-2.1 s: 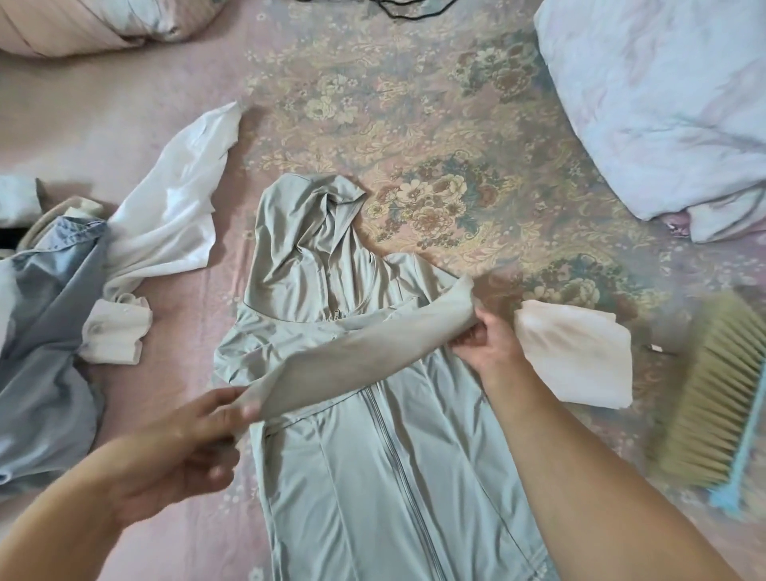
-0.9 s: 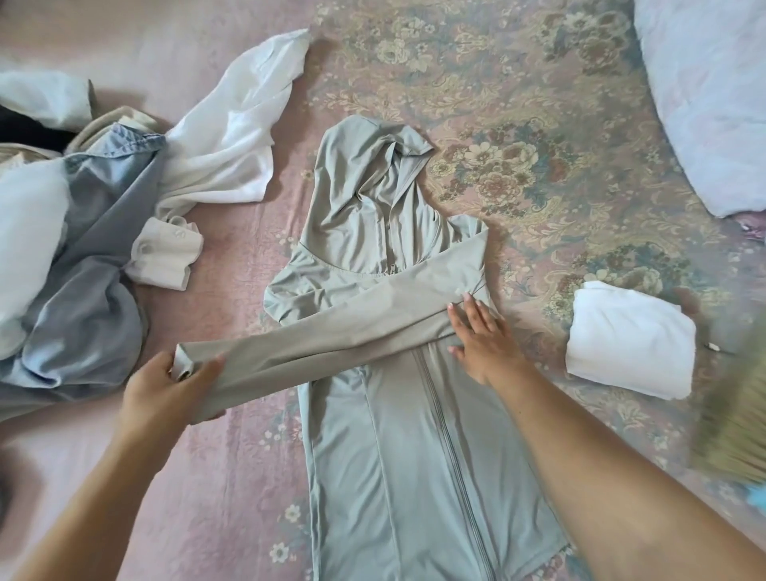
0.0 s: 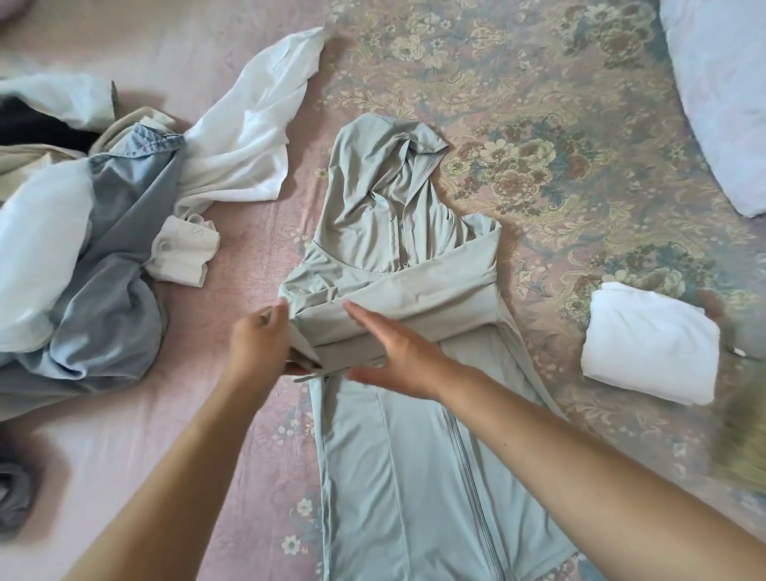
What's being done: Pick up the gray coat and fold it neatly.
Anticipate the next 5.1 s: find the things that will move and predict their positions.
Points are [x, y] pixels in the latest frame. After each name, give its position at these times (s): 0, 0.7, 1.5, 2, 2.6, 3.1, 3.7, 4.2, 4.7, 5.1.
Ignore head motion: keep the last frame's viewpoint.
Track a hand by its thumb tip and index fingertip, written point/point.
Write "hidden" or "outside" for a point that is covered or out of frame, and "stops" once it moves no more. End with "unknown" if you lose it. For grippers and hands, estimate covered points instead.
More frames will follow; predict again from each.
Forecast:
gray hooded zip coat: [416, 371] [406, 354] [404, 357] [416, 359] [415, 374] [419, 408] [412, 401] [418, 374] [419, 350] [414, 369]
left hand: [289, 295]/[307, 327] [364, 369]/[359, 325] [366, 405]/[357, 358] outside/[394, 544] [360, 576]/[386, 543] outside [390, 368]/[377, 329] [391, 362]/[382, 321] stops
right hand: [345, 373]/[340, 302] [418, 315]/[418, 294] [410, 361]/[412, 320] [502, 552]/[499, 488] [541, 531]/[500, 498] outside/[560, 527] [411, 364]/[413, 323] [418, 228]/[422, 199] [399, 155]/[406, 161] [385, 186]/[394, 189]

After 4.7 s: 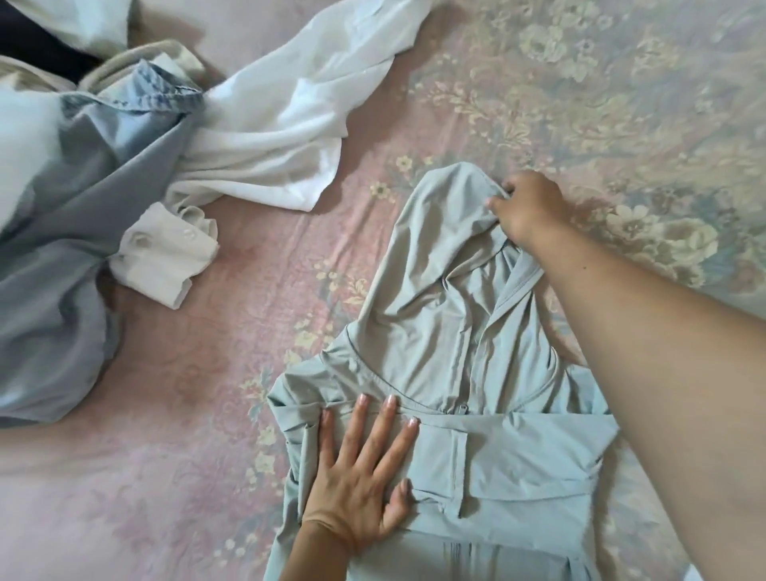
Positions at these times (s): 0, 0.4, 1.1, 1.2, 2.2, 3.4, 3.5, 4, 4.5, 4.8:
gray hooded zip coat: [449, 491] [439, 542] outside outside outside outside outside outside outside outside
left hand: [403, 480]/[409, 414] [402, 476]/[407, 412] [405, 537]/[427, 477] [398, 532]/[422, 473] [404, 530]/[402, 559] [423, 550]/[418, 567] [386, 547]/[382, 577] [436, 471]/[464, 426] [300, 505]/[384, 458] [318, 446]/[401, 476]
right hand: [492, 191]/[500, 203] [476, 259]/[490, 269] [439, 523]/[460, 461] [434, 531]/[455, 463] [489, 513]/[480, 511] [483, 511]/[455, 502] [493, 519]/[456, 499] [436, 562]/[469, 512] outside outside

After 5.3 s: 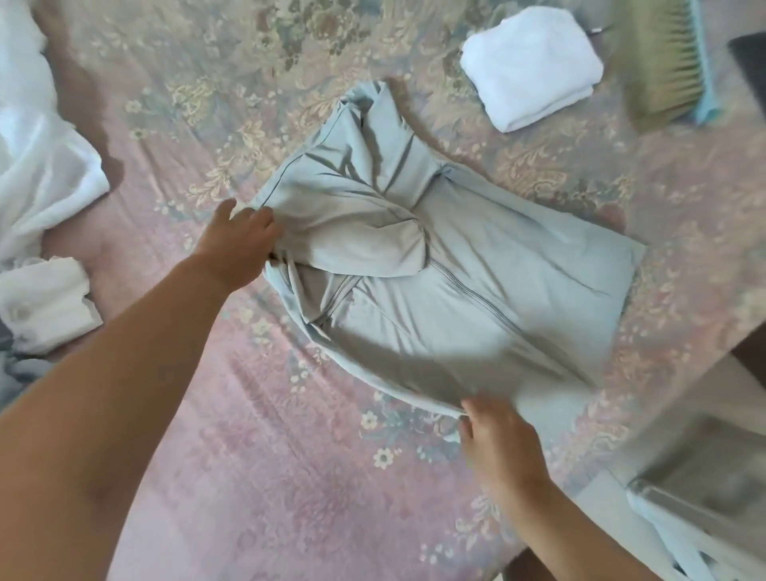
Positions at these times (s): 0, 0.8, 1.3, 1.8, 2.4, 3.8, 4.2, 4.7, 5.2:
gray hooded zip coat: [449, 270] [475, 230] [483, 227] [482, 224] [470, 230] [485, 243] [489, 242] [529, 296] [520, 279]
left hand: [242, 238]/[263, 224] [330, 55]/[332, 61] [353, 64]/[343, 73] [351, 66]/[339, 73] [505, 335]/[511, 293] [628, 421]/[618, 404] [583, 364]/[578, 333] [630, 427]/[626, 415] [528, 366]/[549, 384]
right hand: [476, 425]/[477, 421] [643, 248]/[633, 248] [657, 239]/[662, 249] [666, 257]/[653, 274] [653, 258]/[651, 284] [646, 244]/[634, 236] [637, 246]/[592, 257] [664, 330]/[659, 341] [609, 292]/[618, 299]

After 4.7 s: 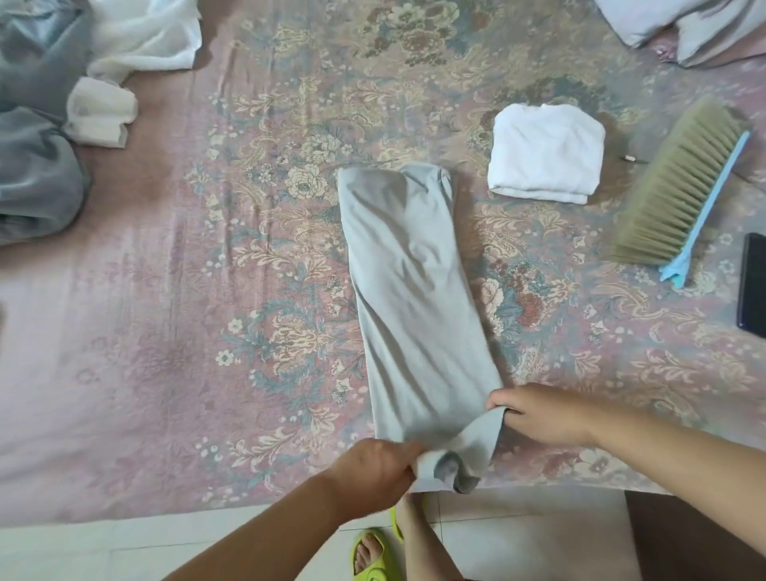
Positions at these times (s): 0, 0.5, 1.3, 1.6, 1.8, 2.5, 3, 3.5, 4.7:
gray hooded zip coat: [413, 317] [415, 301] [415, 322] [414, 302] [413, 296] [410, 297] [405, 270] [410, 231] [412, 322]
left hand: [406, 461]/[416, 456] [373, 367]/[377, 391] [382, 414]/[395, 404] [369, 332]/[375, 357] [389, 335]/[379, 340] [377, 334]/[350, 324] [394, 316]/[379, 296] [389, 212]/[380, 220] [394, 380]/[384, 365]
right hand: [496, 413]/[490, 422] [483, 361]/[488, 372] [483, 392]/[462, 388] [471, 324]/[478, 333] [464, 309]/[455, 313] [458, 317]/[473, 289] [451, 295]/[449, 293] [442, 224]/[440, 218] [444, 342]/[458, 330]

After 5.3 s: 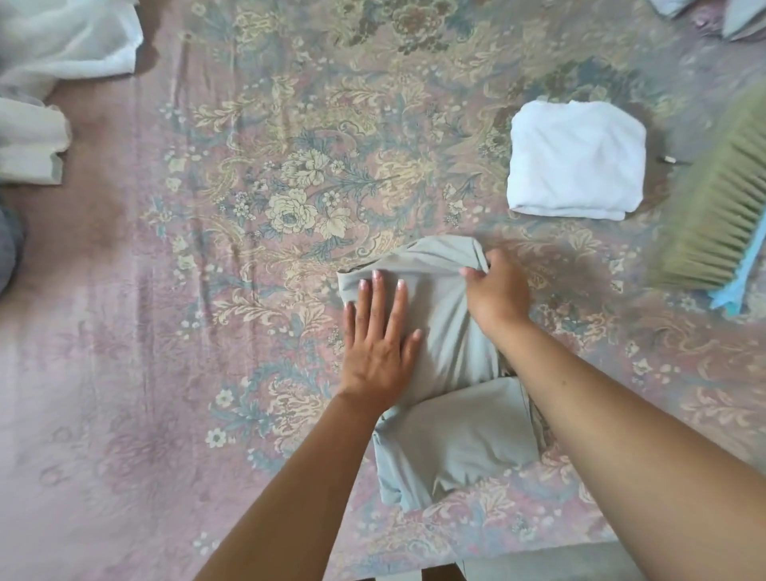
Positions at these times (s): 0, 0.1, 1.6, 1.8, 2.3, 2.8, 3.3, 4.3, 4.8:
gray hooded zip coat: [437, 371] [441, 368] [402, 295] [410, 338] [427, 363] [424, 375] [414, 379] [420, 370] [496, 307]
left hand: [417, 329]/[397, 284] [418, 326]/[401, 283] [407, 367]/[414, 328] [319, 306]/[373, 319] [388, 344]/[382, 351] [360, 346]/[353, 345] [360, 336]/[337, 330] [411, 452]/[406, 355] [463, 340]/[486, 300]
right hand: [468, 266]/[479, 273] [478, 271]/[492, 272] [412, 222]/[398, 207] [439, 309]/[419, 312] [484, 370]/[484, 384] [509, 410]/[466, 377] [399, 367]/[404, 316] [424, 454]/[433, 350] [544, 305]/[523, 281]

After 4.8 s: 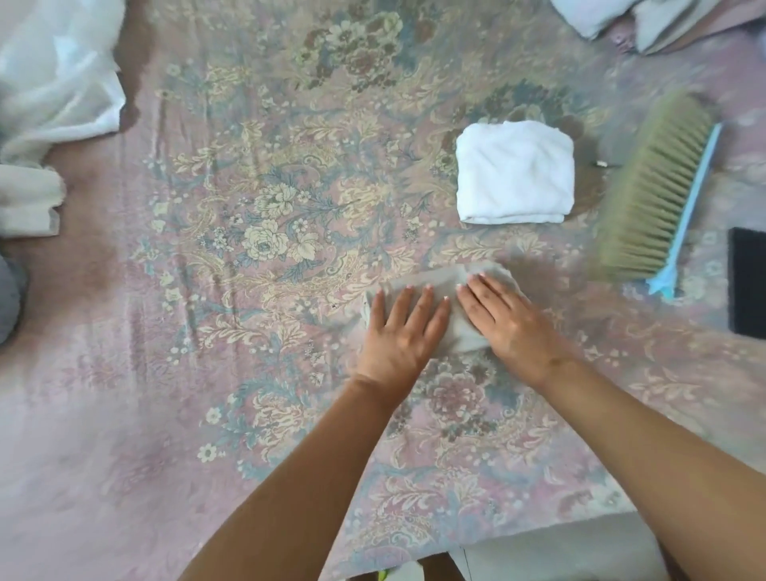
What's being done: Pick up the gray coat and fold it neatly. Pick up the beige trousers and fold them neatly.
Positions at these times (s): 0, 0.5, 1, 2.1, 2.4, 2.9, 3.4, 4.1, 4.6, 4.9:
gray hooded zip coat: [449, 309] [505, 295] [618, 326] hidden hidden hidden hidden hidden hidden hidden
left hand: [423, 341]/[441, 304] [441, 361]/[473, 318] [68, 491]/[91, 394] outside outside outside unknown
right hand: [491, 304]/[473, 284] [501, 358]/[507, 302] [283, 447]/[289, 347] outside outside outside unknown

